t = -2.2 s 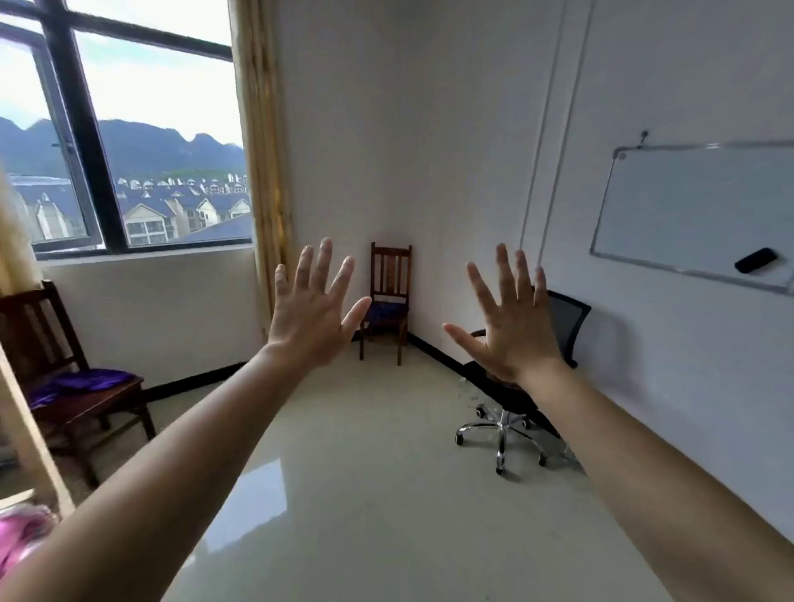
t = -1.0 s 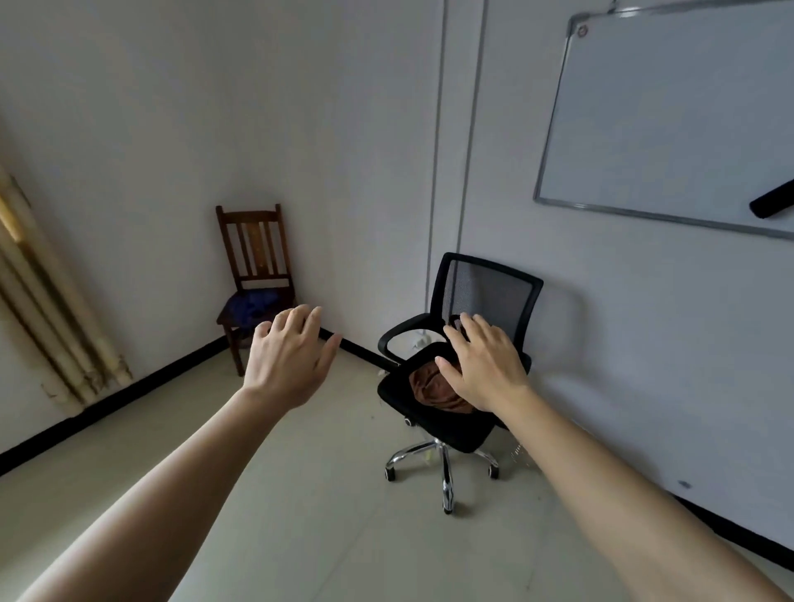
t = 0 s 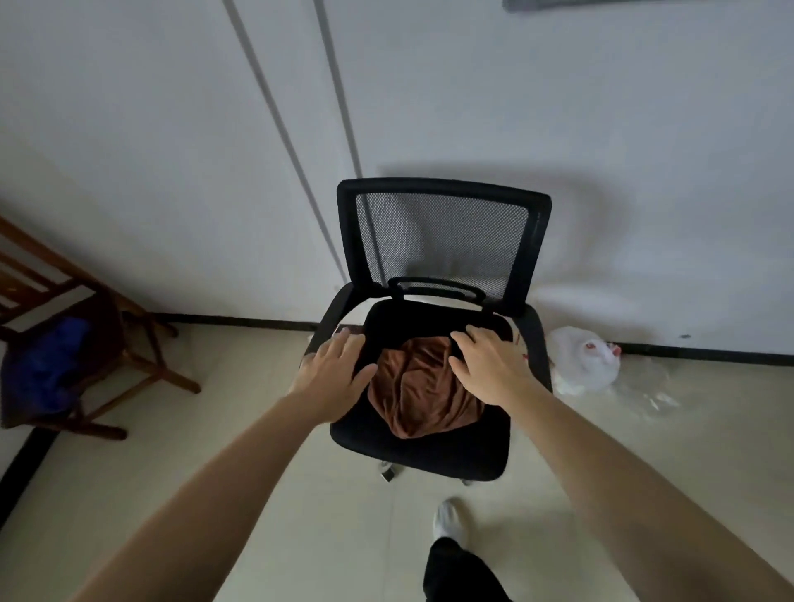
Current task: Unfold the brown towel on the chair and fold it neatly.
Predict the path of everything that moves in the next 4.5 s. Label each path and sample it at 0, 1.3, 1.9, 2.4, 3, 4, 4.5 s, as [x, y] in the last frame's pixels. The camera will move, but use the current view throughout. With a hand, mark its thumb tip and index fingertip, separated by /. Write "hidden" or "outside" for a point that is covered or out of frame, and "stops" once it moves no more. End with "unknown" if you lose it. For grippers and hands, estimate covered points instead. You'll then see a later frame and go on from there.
brown towel: [422, 387] [422, 404] [413, 387] [389, 327] [340, 348] [399, 282] [368, 301]
left hand: [374, 364]/[360, 334] [363, 398]/[368, 389] [362, 368]/[364, 360] [330, 280]/[334, 271] [248, 274]/[232, 268] [280, 121]/[277, 112] [248, 224]/[254, 231]
right hand: [451, 355]/[456, 330] [442, 382]/[447, 362] [419, 365]/[426, 374] [411, 322]/[439, 322] [475, 290]/[495, 294] [574, 160]/[576, 152] [543, 291]/[537, 285]

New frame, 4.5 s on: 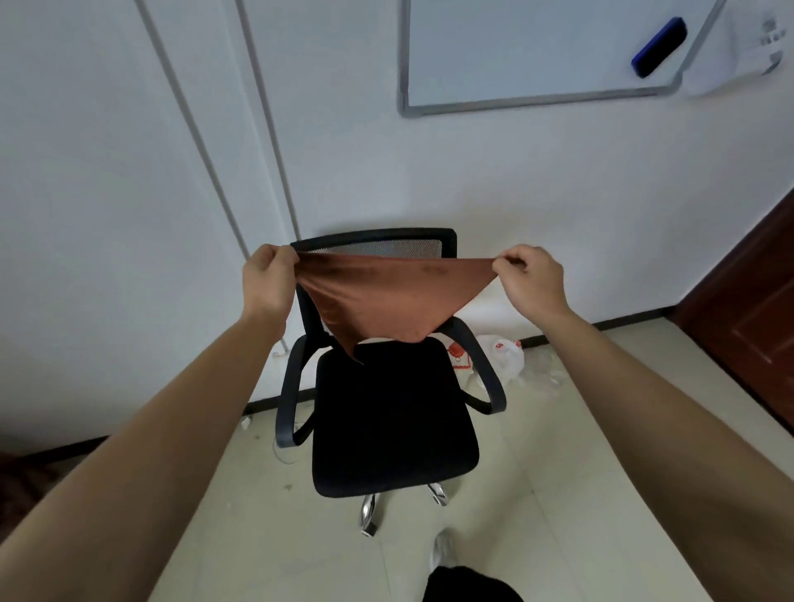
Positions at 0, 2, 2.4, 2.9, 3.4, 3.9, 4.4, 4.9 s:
brown towel: [391, 298] [386, 405] [382, 401] [382, 396] [381, 397] [381, 398] [389, 422] [393, 430]
left hand: [291, 259]/[294, 264] [329, 373]/[329, 377] [321, 361]/[323, 361] [345, 402]/[335, 390] [331, 487]/[334, 466] [328, 475]/[331, 472] [323, 425]/[319, 425] [318, 383]/[317, 387]
right hand: [499, 263]/[492, 263] [415, 347]/[416, 349] [410, 342]/[412, 343] [412, 387]/[417, 368] [445, 464]/[437, 441] [452, 441]/[447, 441] [451, 403]/[451, 400] [458, 357]/[459, 364]

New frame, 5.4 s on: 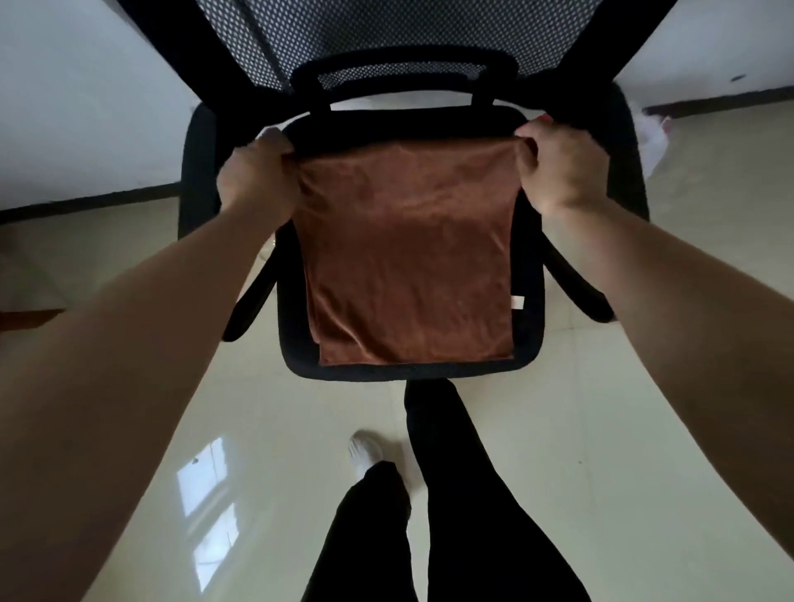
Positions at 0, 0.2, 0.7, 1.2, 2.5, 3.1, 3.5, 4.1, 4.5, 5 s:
brown towel: [409, 252] [408, 245] [407, 299] [407, 314] [408, 311] [408, 311] [415, 311] [363, 318] [343, 319] [347, 313]
left hand: [282, 158]/[289, 149] [288, 161]/[293, 152] [301, 341]/[310, 335] [313, 379]/[312, 371] [361, 357]/[346, 266] [414, 351]/[395, 258] [424, 359]/[403, 261] [290, 316]/[291, 298] [286, 309]/[298, 315] [325, 311]/[308, 308]
right hand: [519, 142]/[516, 131] [510, 138]/[508, 126] [524, 322]/[517, 314] [521, 368]/[515, 359] [386, 335]/[390, 257] [483, 296]/[532, 256] [488, 307]/[500, 314] [374, 301]/[390, 274] [363, 319]/[361, 303] [374, 307]/[382, 297]

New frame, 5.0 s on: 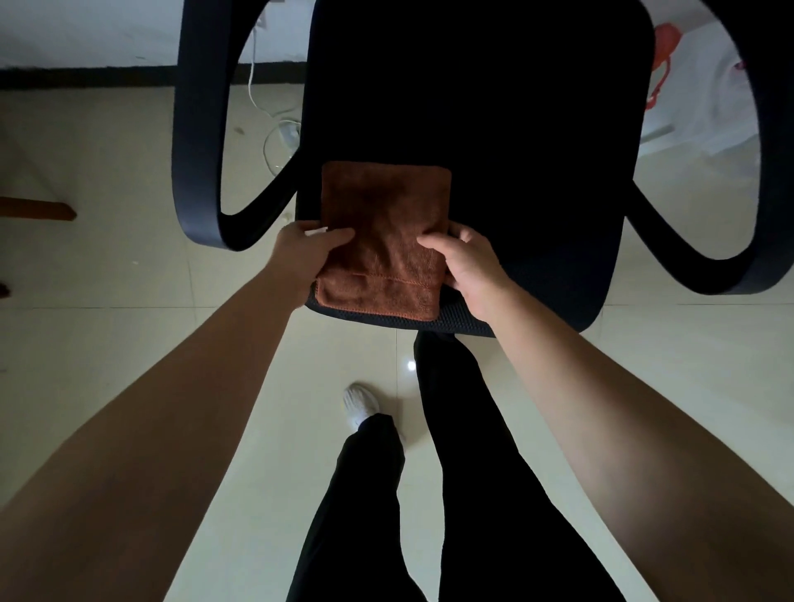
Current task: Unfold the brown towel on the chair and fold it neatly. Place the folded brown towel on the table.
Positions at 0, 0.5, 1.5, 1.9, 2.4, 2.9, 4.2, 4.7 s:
brown towel: [382, 240] [393, 221] hidden hidden hidden hidden outside outside
left hand: [354, 234]/[332, 230] [330, 183]/[334, 149] unknown
right hand: [415, 237]/[424, 228] [475, 214]/[481, 161] unknown

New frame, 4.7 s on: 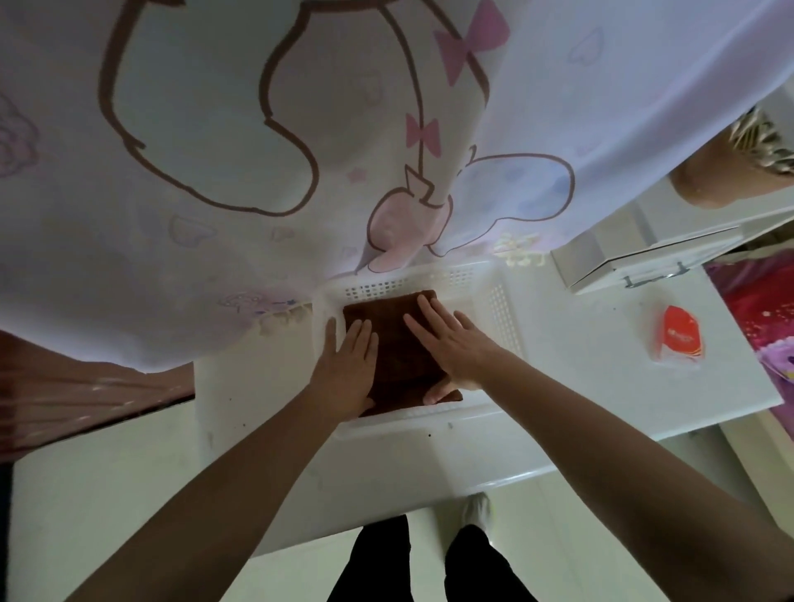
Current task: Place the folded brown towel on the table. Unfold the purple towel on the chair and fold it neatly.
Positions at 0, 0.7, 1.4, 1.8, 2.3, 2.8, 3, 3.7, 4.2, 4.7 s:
left hand: [377, 393]/[370, 328] [388, 351]/[382, 298] outside unknown
right hand: [422, 399]/[410, 311] [448, 369]/[453, 300] outside unknown

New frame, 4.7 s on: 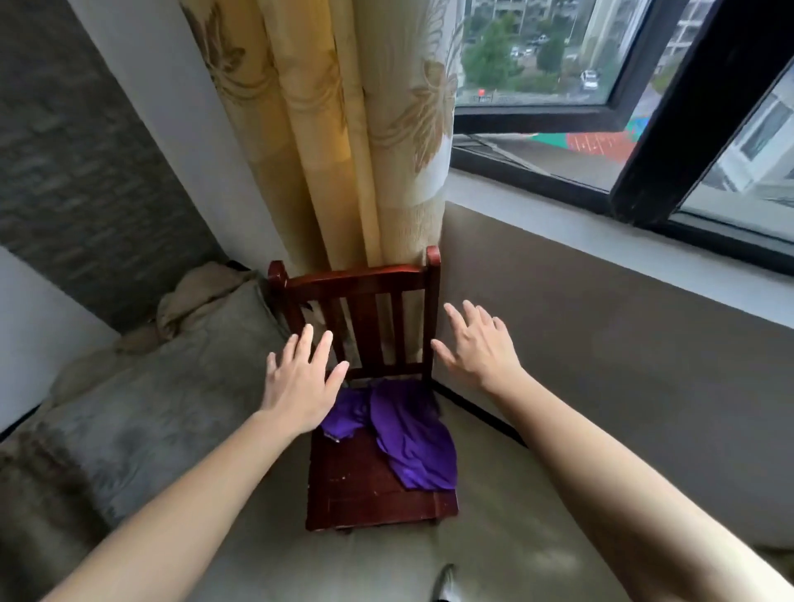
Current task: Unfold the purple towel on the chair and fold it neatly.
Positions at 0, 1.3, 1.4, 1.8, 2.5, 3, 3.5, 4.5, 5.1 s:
purple towel: [399, 429] [399, 429] [399, 429] [398, 438] [392, 382] [353, 384] [314, 463] [342, 341] [344, 459]
left hand: [342, 361]/[325, 329] [345, 452]/[337, 432] [350, 473]/[340, 444] [325, 458]/[328, 444] [326, 346]/[344, 346] [282, 370]/[286, 366] [161, 358]/[133, 346] [214, 269]/[201, 262] [205, 470]/[209, 479]
right hand: [435, 339]/[451, 304] [374, 497]/[372, 477] [375, 497]/[371, 476] [390, 484]/[389, 481] [432, 338]/[433, 332] [445, 360]/[425, 330] [421, 326]/[425, 307] [444, 238]/[448, 248] [433, 476]/[431, 469]

